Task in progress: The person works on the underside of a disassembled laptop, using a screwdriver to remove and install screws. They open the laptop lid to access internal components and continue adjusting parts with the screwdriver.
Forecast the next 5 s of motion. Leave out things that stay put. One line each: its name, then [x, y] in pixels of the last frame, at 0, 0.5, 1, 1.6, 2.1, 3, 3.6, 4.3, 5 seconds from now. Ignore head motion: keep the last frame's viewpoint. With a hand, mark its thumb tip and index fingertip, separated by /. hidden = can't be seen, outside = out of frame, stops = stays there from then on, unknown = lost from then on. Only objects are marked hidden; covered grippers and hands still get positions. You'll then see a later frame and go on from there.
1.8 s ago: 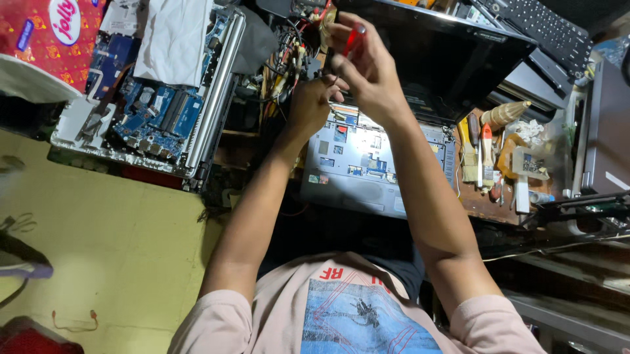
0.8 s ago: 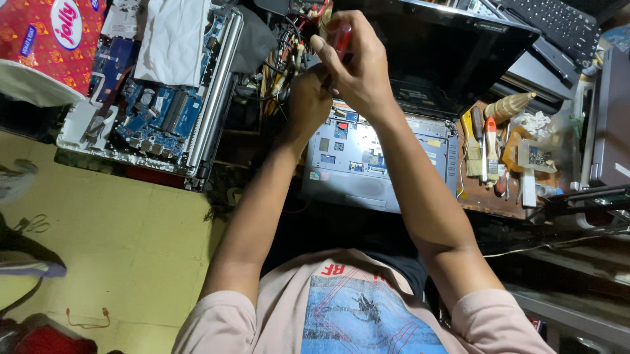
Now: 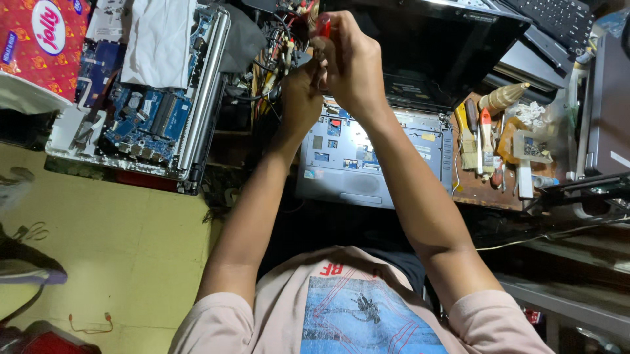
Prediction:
red-handled screwdriver: [322, 41] [318, 38] [311, 37] [323, 46] [319, 43] [313, 52] [314, 35] [336, 45] [312, 45]
left hand: [319, 75]/[327, 81] [314, 76]/[323, 78] [316, 75]/[329, 85] [329, 72]/[331, 89] [314, 91]/[329, 87] [317, 80]/[323, 91] [315, 86]/[326, 90] [317, 76]/[322, 82] [317, 86]/[326, 80]
right hand: [320, 37]/[319, 27] [311, 36]/[306, 7] [312, 18]/[298, 25] [318, 16]/[331, 42] [326, 6]/[318, 27] [307, 36]/[307, 54] [318, 7]/[316, 40] [343, 23]/[339, 26] [306, 19]/[303, 43]

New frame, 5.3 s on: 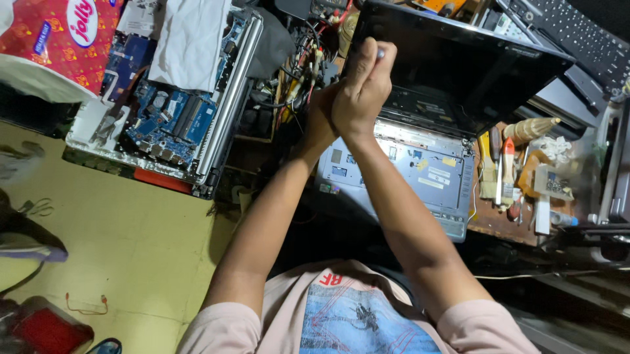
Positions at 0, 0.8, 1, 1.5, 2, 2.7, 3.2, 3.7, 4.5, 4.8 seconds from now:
red-handled screwdriver: [372, 67] [366, 70] [375, 67] [356, 54] [362, 62] [354, 56] [358, 63] [354, 60] [358, 54] [364, 62]
right hand: [373, 50]/[363, 57] [367, 42]/[361, 67] [374, 54]/[364, 64] [357, 22]/[349, 50] [359, 30]/[360, 56] [355, 25]/[356, 48] [346, 40]/[362, 59] [365, 24]/[352, 48] [368, 24]/[347, 37] [359, 34]/[368, 56]

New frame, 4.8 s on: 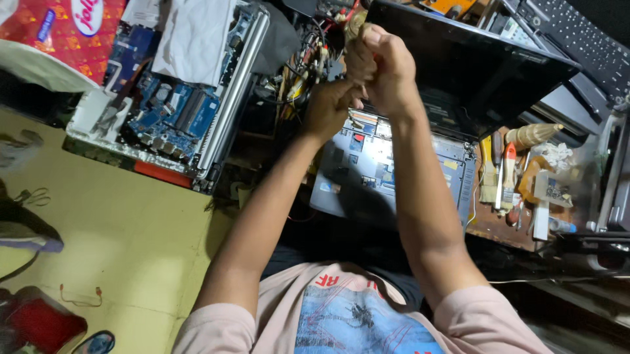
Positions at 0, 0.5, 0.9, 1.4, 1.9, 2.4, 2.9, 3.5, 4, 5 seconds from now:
red-handled screwdriver: [371, 65] [359, 65] [387, 66] [379, 65] [369, 67] [374, 72] [358, 57] [459, 120] [442, 159] [445, 163]
left hand: [349, 97]/[367, 93] [343, 95]/[362, 92] [350, 98]/[355, 101] [350, 98]/[358, 102] [350, 100]/[360, 104] [348, 106]/[363, 98] [342, 97]/[343, 106] [370, 160]/[387, 152] [382, 170]/[381, 157] [380, 170]/[385, 162]
right hand: [368, 37]/[375, 59] [357, 49]/[356, 69] [395, 50]/[375, 62] [397, 49]/[375, 57] [382, 41]/[379, 61] [370, 46]/[376, 67] [373, 41]/[354, 56] [509, 111]/[467, 103] [417, 156]/[413, 155] [420, 161]/[416, 158]

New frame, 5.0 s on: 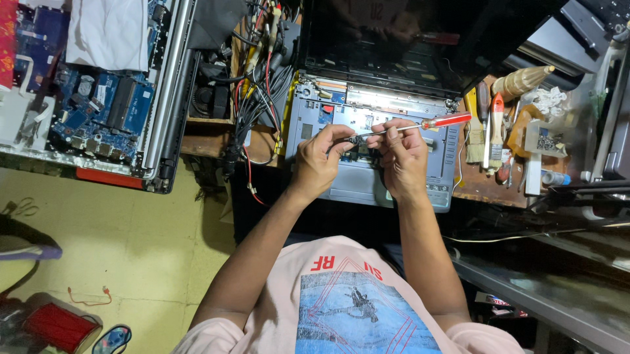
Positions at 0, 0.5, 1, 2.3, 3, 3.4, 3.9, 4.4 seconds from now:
red-handled screwdriver: [420, 126] [412, 123] [414, 122] [422, 133] [421, 142] [416, 144] [408, 136] [366, 57]
left hand: [349, 142]/[352, 133] [346, 140]/[353, 133] [344, 140]/[353, 130] [344, 134]/[346, 133] [319, 122]/[324, 122] [317, 122]/[327, 125] [315, 121]/[325, 125] [304, 124]/[297, 105]
right hand: [393, 126]/[389, 124] [393, 125]/[387, 122] [393, 122]/[387, 123] [388, 130]/[387, 131] [390, 133]/[389, 130] [382, 135]/[382, 134] [374, 128]/[373, 126] [331, 68]/[328, 71]

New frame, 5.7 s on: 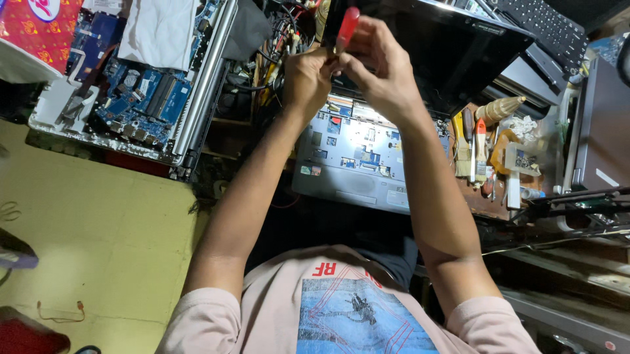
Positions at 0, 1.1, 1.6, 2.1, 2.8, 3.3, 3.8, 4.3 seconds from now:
red-handled screwdriver: [342, 41] [346, 40] [347, 37] [348, 41] [346, 44] [357, 41] [355, 28] [333, 34]
left hand: [336, 57]/[343, 63] [332, 76]/[345, 71] [332, 73]/[347, 73] [334, 77]/[342, 87] [323, 90]/[344, 78] [336, 81]/[344, 83] [333, 75]/[353, 55] [325, 66]/[322, 33]
right hand: [343, 57]/[345, 24] [316, 32]/[357, 29] [320, 27]/[362, 37] [330, 27]/[349, 39] [341, 26]/[350, 39] [357, 26]/[364, 46] [344, 4]/[350, 29] [342, 5]/[323, 30]

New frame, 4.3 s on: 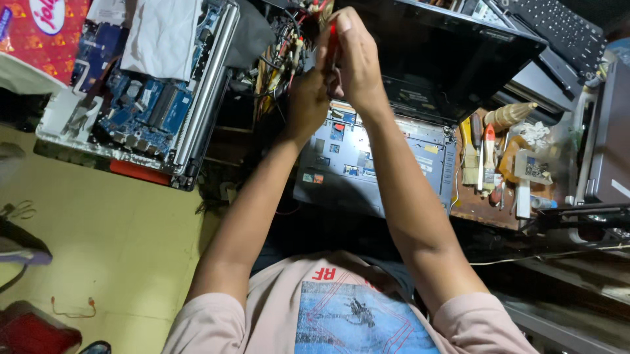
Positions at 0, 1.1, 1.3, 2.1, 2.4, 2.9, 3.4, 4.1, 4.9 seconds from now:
red-handled screwdriver: [333, 47] [327, 46] [351, 58] [343, 56] [343, 45] [361, 46] [347, 44] [340, 44] [341, 39]
left hand: [328, 74]/[324, 41] [318, 91]/[334, 88] [323, 84]/[332, 91] [336, 85]/[347, 65] [327, 92]/[340, 92] [341, 82]/[344, 84] [329, 85]/[331, 92] [330, 83]/[344, 86] [329, 89]/[340, 82]
right hand: [342, 18]/[323, 42] [326, 29]/[327, 43] [352, 44]/[342, 44] [335, 36]/[345, 51] [343, 17]/[341, 37] [372, 26]/[359, 38] [344, 26]/[334, 37] [344, 15]/[335, 31] [352, 12]/[336, 21]

